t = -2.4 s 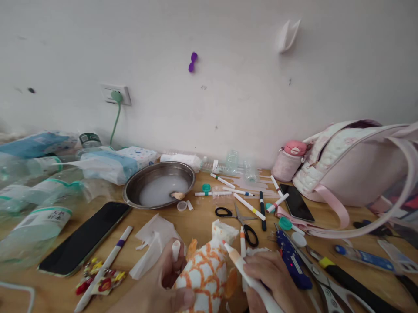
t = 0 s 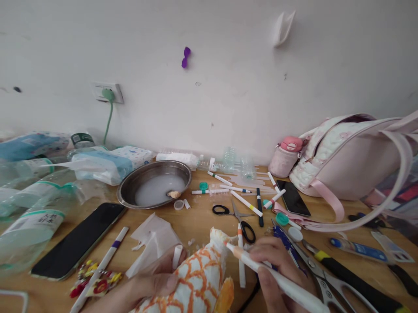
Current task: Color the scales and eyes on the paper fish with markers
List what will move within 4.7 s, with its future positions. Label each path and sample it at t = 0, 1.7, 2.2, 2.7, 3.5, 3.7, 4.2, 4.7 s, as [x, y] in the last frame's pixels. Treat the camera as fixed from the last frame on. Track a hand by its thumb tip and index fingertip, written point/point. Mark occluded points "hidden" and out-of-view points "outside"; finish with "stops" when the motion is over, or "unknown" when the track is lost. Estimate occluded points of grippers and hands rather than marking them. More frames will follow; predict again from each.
white marker with peach tip: [276, 278] [285, 258] [290, 258] [302, 259] [269, 297] [263, 291] [268, 300] [233, 297]
right hand: [258, 266]/[252, 261] [269, 249]/[260, 249] [281, 243]/[270, 243] [288, 245]/[277, 245] [253, 279]/[251, 291] [256, 279]/[252, 288] [257, 281]/[257, 298] [248, 288]/[246, 310]

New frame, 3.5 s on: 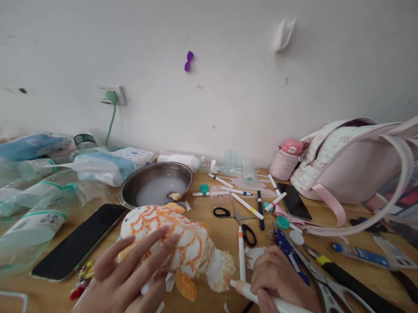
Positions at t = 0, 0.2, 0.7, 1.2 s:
white marker with peach tip: [271, 303] [265, 295] [270, 305] [235, 302]
left hand: [158, 267]/[162, 286] [154, 267]/[162, 286] [154, 266]/[160, 285] [166, 265]/[169, 275]
right hand: [254, 284]/[252, 296] [258, 283]/[254, 292] [259, 285]/[259, 303] [250, 292]/outside

